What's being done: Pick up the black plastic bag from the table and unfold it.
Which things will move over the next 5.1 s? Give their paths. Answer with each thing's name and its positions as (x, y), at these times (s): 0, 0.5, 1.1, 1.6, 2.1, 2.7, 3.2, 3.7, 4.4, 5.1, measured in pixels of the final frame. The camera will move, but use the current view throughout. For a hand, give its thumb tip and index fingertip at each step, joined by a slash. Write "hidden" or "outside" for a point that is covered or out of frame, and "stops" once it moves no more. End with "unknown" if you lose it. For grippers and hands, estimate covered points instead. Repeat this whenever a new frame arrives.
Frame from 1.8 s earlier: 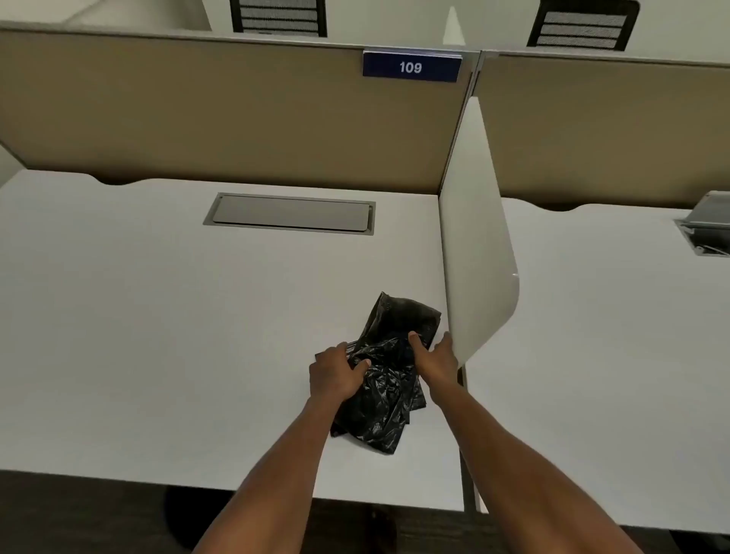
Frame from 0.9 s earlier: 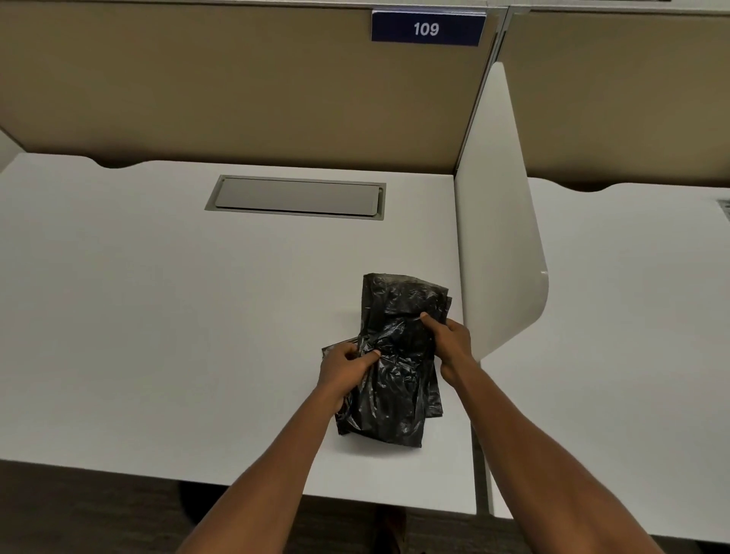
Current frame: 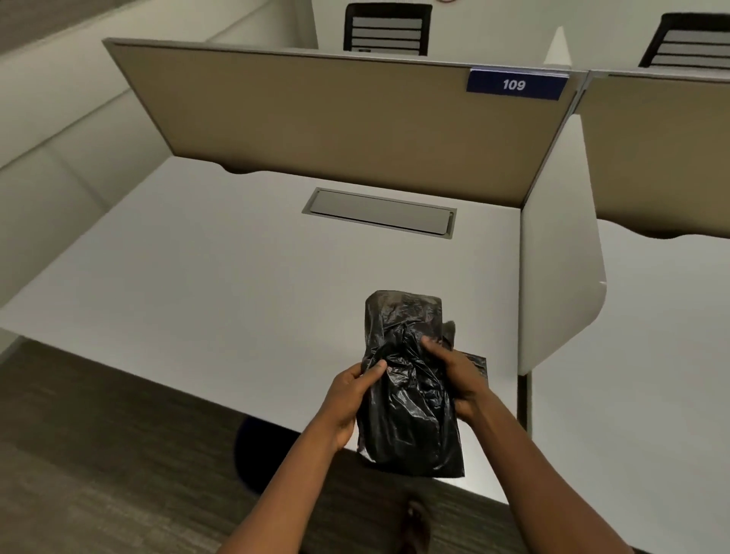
black plastic trash bag: (408, 383) (314, 409) (216, 433) (179, 443) (160, 482) outside outside outside outside outside
left hand: (387, 366)/(393, 368) (284, 424)/(261, 380) (124, 546)/(127, 542) outside/(97, 545) outside/(6, 552) outside outside outside outside outside
right hand: (416, 341)/(402, 347) (321, 383)/(319, 384) (232, 353)/(234, 344) (204, 358)/(220, 346) (166, 464)/(175, 440) outside outside outside outside outside

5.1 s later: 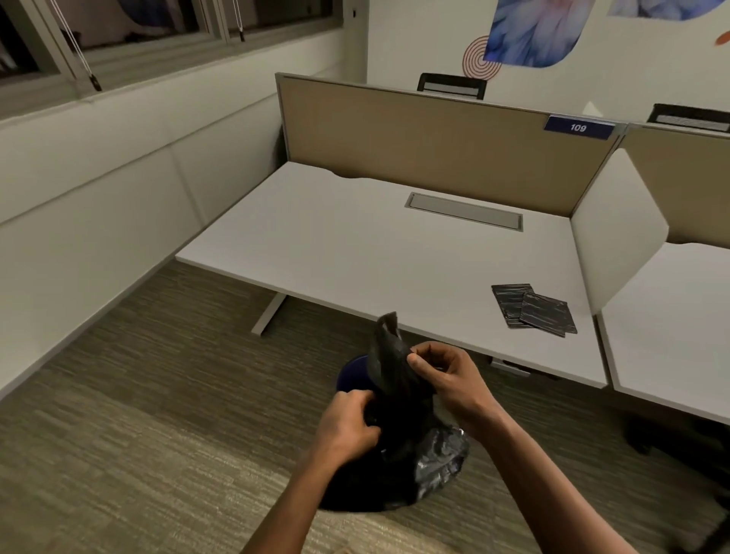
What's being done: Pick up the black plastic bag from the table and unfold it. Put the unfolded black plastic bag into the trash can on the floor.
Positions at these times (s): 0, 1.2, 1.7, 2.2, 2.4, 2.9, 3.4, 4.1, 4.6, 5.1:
black plastic trash bag: (399, 440) (388, 432) (377, 381) (383, 331) (389, 365) (383, 403) (387, 421) (385, 380) (377, 365) (375, 385)
left hand: (385, 422)/(385, 407) (308, 374)/(298, 372) (317, 303)/(317, 303) (338, 387)/(341, 380) (328, 369)/(326, 364) (303, 349)/(304, 345) (315, 384)/(321, 372) (323, 356)/(326, 339) (334, 366)/(337, 354) (332, 387)/(336, 374)
right hand: (410, 356)/(404, 362) (484, 394)/(467, 376) (461, 310)/(459, 296) (441, 428)/(429, 405) (464, 405)/(460, 376) (471, 363)/(468, 336) (438, 382)/(432, 363) (445, 344)/(438, 330) (422, 369)/(413, 356) (422, 385)/(416, 375)

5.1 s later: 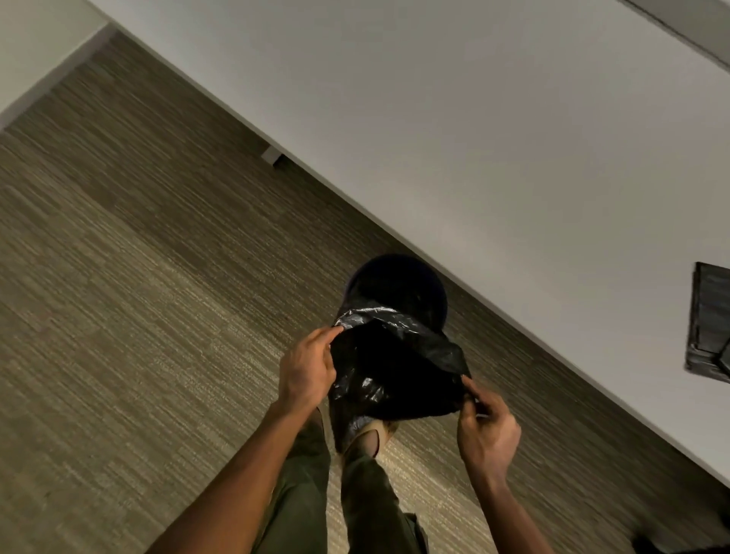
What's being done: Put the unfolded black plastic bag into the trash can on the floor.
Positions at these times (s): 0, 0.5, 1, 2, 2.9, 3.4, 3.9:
black plastic trash bag: (394, 368) (398, 326) (401, 298) (388, 307) (388, 304) (392, 300) (395, 297)
left hand: (324, 347)/(337, 323) (341, 287)/(337, 282) (373, 271)/(357, 243) (341, 304)/(344, 265) (361, 272)/(365, 263) unknown
right hand: (469, 398)/(466, 377) (473, 316)/(470, 305) (457, 297)/(462, 282) (442, 327)/(452, 306) (440, 296)/(440, 299) unknown

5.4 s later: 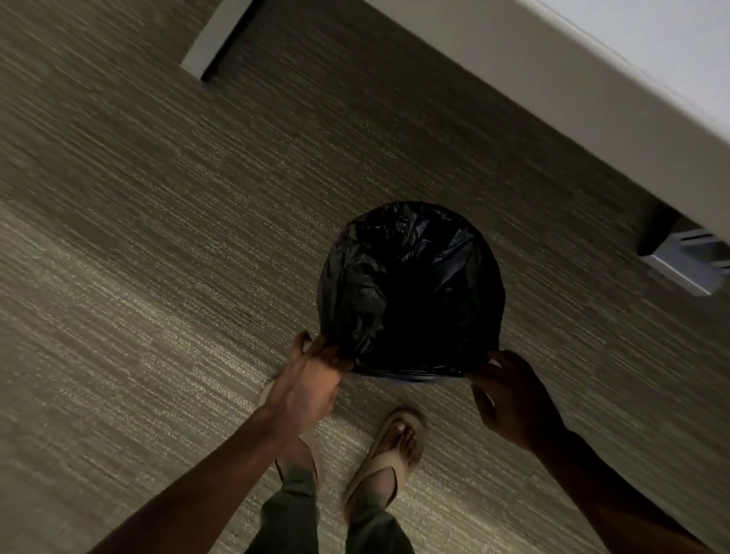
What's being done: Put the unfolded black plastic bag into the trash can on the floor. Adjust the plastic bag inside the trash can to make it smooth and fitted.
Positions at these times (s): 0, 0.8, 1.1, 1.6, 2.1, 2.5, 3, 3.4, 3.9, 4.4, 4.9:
left hand: (323, 400)/(345, 369) (352, 274)/(329, 263) (312, 259)/(348, 268) (362, 308)/(312, 270) (367, 395)/(386, 360) (406, 371)/(396, 334) (383, 320)/(384, 263) (393, 329)/(396, 271) (387, 322)/(391, 289) (399, 379)/(407, 350) (354, 350)/(323, 339)
right hand: (479, 391)/(463, 369) (488, 312)/(502, 300) (493, 290)/(490, 294) (479, 324)/(511, 322) (424, 351)/(426, 326) (442, 332)/(445, 327) (416, 304)/(404, 232) (407, 333)/(419, 302) (460, 307)/(474, 279) (461, 337)/(494, 296) (451, 360)/(451, 350)

